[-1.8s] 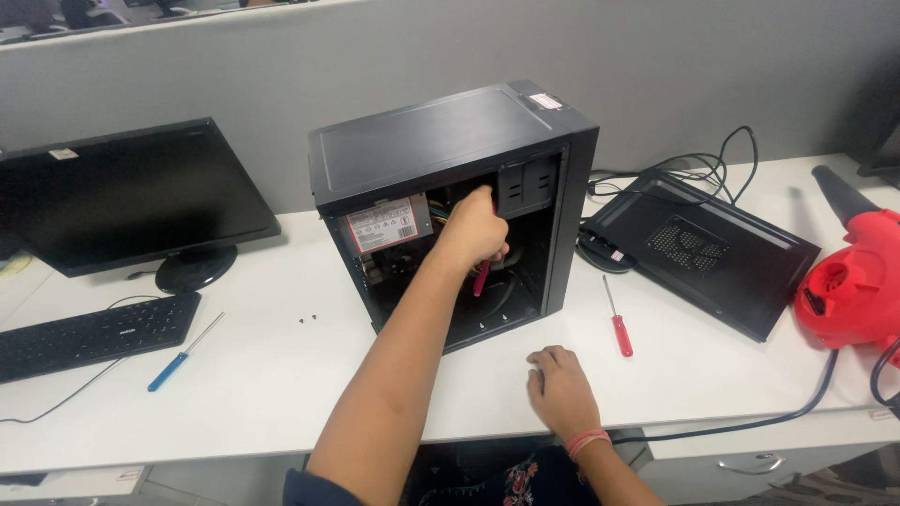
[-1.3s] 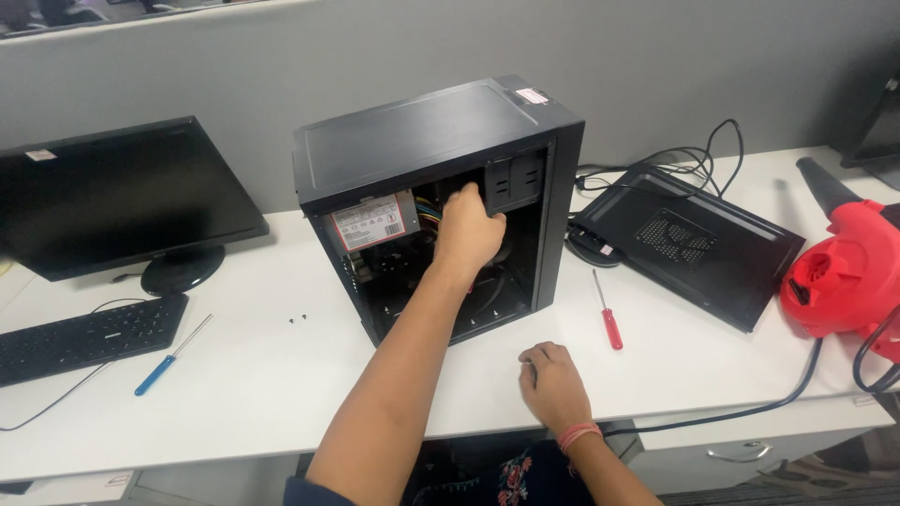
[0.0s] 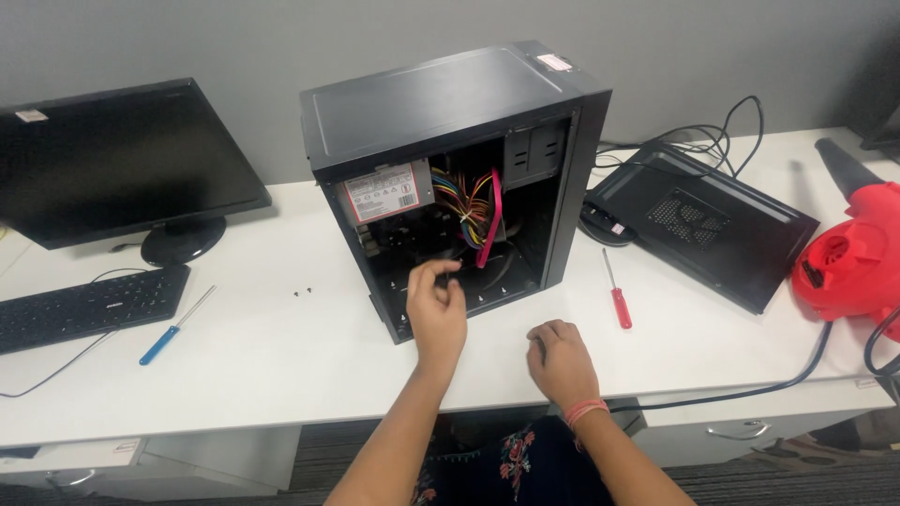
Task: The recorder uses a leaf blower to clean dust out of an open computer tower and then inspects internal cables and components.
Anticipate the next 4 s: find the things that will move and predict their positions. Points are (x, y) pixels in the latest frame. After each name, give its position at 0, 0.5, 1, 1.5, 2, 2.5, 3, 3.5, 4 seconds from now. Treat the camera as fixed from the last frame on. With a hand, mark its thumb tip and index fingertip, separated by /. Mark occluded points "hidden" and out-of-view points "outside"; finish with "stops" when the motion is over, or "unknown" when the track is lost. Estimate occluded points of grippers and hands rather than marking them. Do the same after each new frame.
pink SATA cable: (495, 218) (495, 218) (495, 218) (498, 193) (510, 198) (505, 201) (509, 204) (494, 205) (492, 205)
left hand: (454, 281)/(458, 266) (401, 342)/(405, 331) (405, 351)/(409, 329) (408, 353)/(409, 340) (411, 351)/(408, 334) (410, 347)/(408, 334) (484, 236)/(471, 222) (471, 221)/(468, 211) (443, 219)/(449, 198)
right hand: (534, 343)/(533, 338) (527, 349)/(526, 341) (465, 284)/(467, 273) (502, 215)/(489, 209) (505, 224)/(495, 225) (496, 239)/(493, 243) (502, 239)/(500, 232) (503, 231)/(506, 225) (502, 230)/(505, 225)

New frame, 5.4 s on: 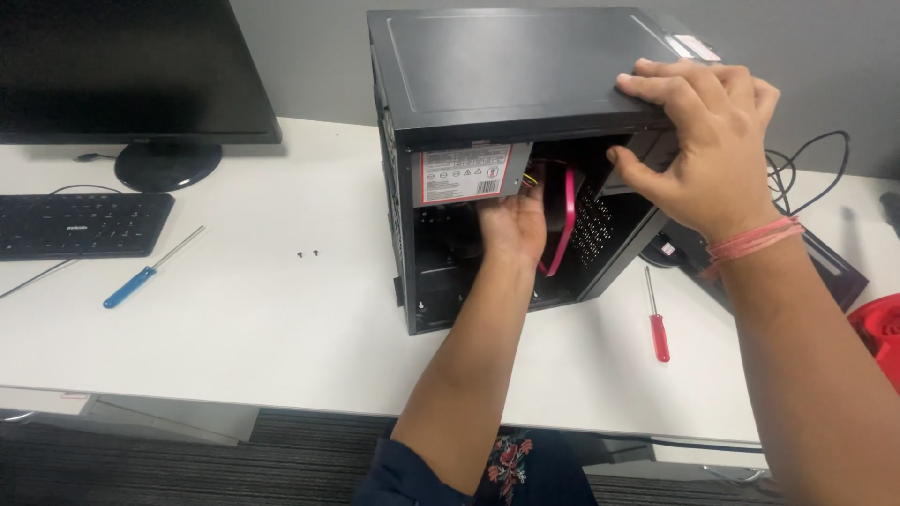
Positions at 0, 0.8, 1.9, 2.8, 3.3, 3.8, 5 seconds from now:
black open computer tower: (541, 166) (540, 174) (544, 180) (550, 179) (542, 183) (532, 185) (519, 183)
bundle of multicolored power cables: (530, 180) (525, 184) (529, 168) (564, 173) stops
pink SATA cable: (570, 221) (570, 221) (570, 221) (570, 221) (598, 202) (596, 202) (568, 216)
left hand: (504, 174)/(512, 161) (497, 162)/(523, 142) (543, 171)/(542, 170) (556, 217)/(549, 185) (589, 216)/(576, 170) (596, 247)/(576, 177) (497, 237)/(511, 235)
right hand: (618, 159)/(632, 94) (614, 167)/(631, 102) (618, 171)/(636, 110) (636, 168)/(648, 112) (635, 170)/(642, 117) (639, 169)/(648, 124) (632, 166)/(652, 127)

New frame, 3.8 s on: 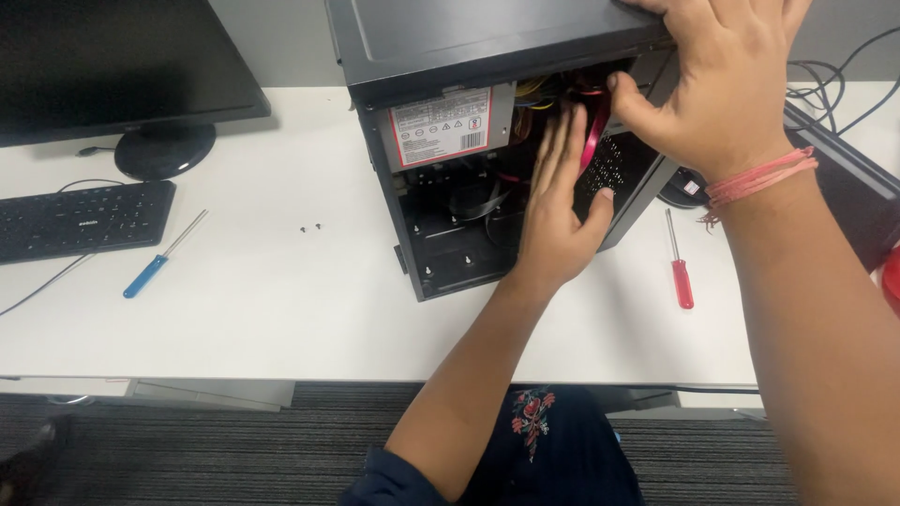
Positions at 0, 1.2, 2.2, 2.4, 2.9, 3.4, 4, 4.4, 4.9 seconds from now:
black open computer tower: (523, 126) (505, 127) (556, 111) stops
pink SATA cable: (593, 138) (569, 158) (599, 166) stops
left hand: (603, 190)/(572, 110) (499, 190)/(514, 187) (412, 320)/(384, 292) (426, 314)/(395, 287) (393, 312)/(379, 289) (292, 408)/(263, 379) (358, 376)/(378, 309) (361, 383)/(388, 315) (359, 383)/(387, 320)
right hand: (647, 90)/(653, 30) (637, 87)/(658, 33) (643, 168)/(715, 76) (627, 281)/(636, 255) (658, 341)/(648, 327) (757, 453)/(770, 414) (637, 376)/(604, 310) (647, 376)/(605, 314) (653, 379)/(607, 318)

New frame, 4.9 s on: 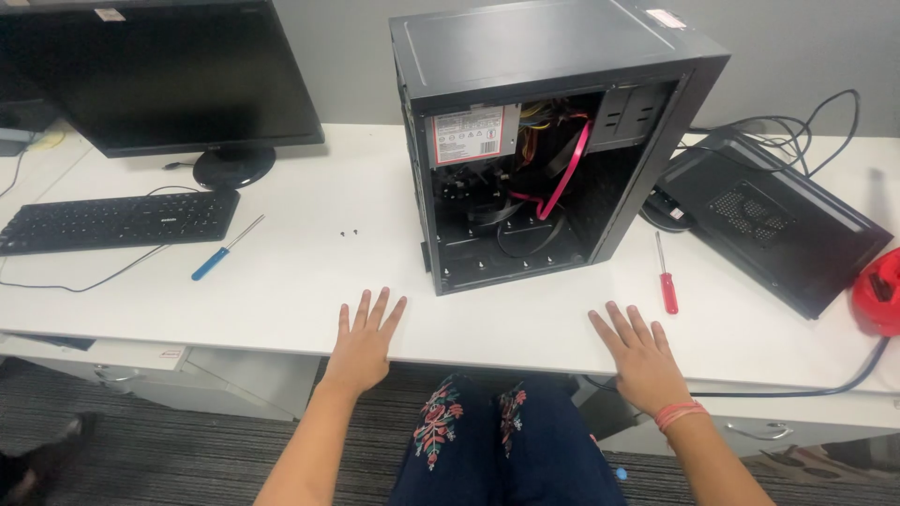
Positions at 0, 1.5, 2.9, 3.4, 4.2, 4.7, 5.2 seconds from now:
black open computer tower: (546, 138) (546, 138) (546, 138) (546, 138) (546, 138) (556, 137) (569, 144)
left hand: (373, 351)/(402, 298) (352, 341)/(388, 292) (369, 357)/(402, 310) (366, 353)/(401, 305) (385, 341)/(394, 281) (434, 268)/(409, 212) (440, 261)/(415, 223)
right hand: (631, 366)/(591, 309) (619, 360)/(581, 312) (629, 367)/(596, 323) (627, 377)/(592, 330) (589, 374)/(582, 328) (589, 230)/(654, 192) (644, 288)/(682, 252)

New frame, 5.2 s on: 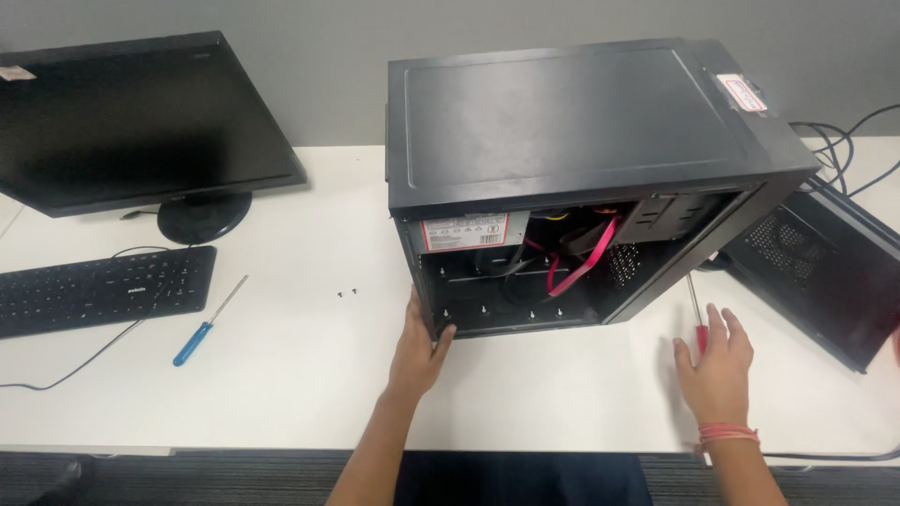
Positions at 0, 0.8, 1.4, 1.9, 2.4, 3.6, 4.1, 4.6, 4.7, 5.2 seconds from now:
black open computer tower: (584, 190) (577, 179) (577, 179) (577, 179) (577, 179) (577, 179) (559, 189) (544, 208) (543, 206) (529, 211)
red-handled screwdriver: (700, 326) (580, 352) (576, 356) (546, 375) (540, 365) (702, 314) (664, 341) stops
left hand: (446, 323)/(415, 282) (433, 324)/(405, 277) (430, 329)/(406, 280) (427, 324)/(403, 277) (429, 325)/(406, 278) (428, 330)/(402, 279) (427, 342)/(399, 286) (424, 350)/(398, 285) (423, 349)/(396, 284) (411, 345)/(393, 282)
right hand: (671, 341)/(713, 302) (607, 381)/(610, 364) (591, 391)/(588, 365) (584, 393)/(573, 371) (568, 381)/(565, 360) (720, 340)/(724, 316) (597, 311)/(647, 253) (607, 293)/(632, 249) stops

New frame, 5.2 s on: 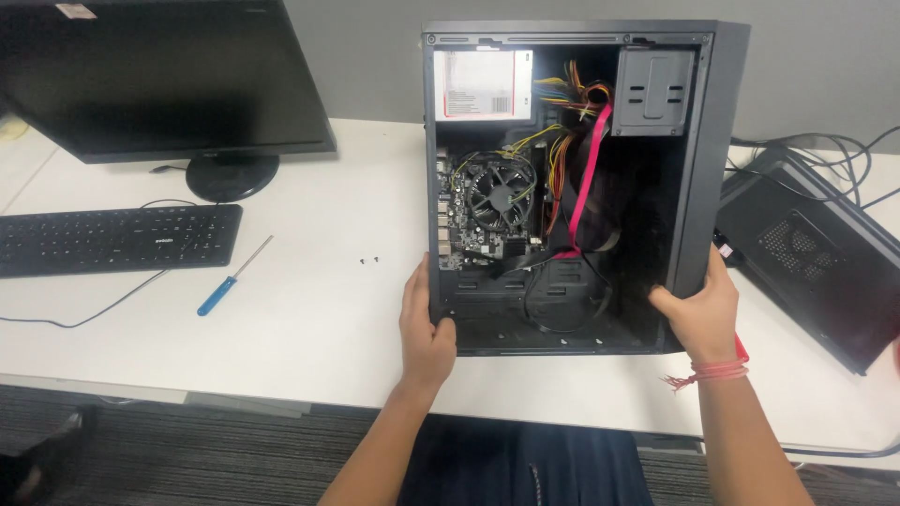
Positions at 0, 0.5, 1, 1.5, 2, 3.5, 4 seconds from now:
black open computer tower: (577, 190) (559, 192) (556, 210) (556, 227) (555, 228) (560, 230) (536, 208)
left hand: (440, 322)/(426, 253) (438, 320)/(428, 253) (443, 323)/(430, 256) (447, 310)/(427, 250) (443, 304)/(400, 256) (412, 256)/(397, 230) (427, 242)/(386, 204)
right hand: (655, 287)/(685, 237) (658, 286)/(681, 235) (670, 288)/(686, 240) (665, 274)/(678, 233) (705, 296)/(730, 248) (697, 266)/(717, 184) (532, 203)/(524, 169)

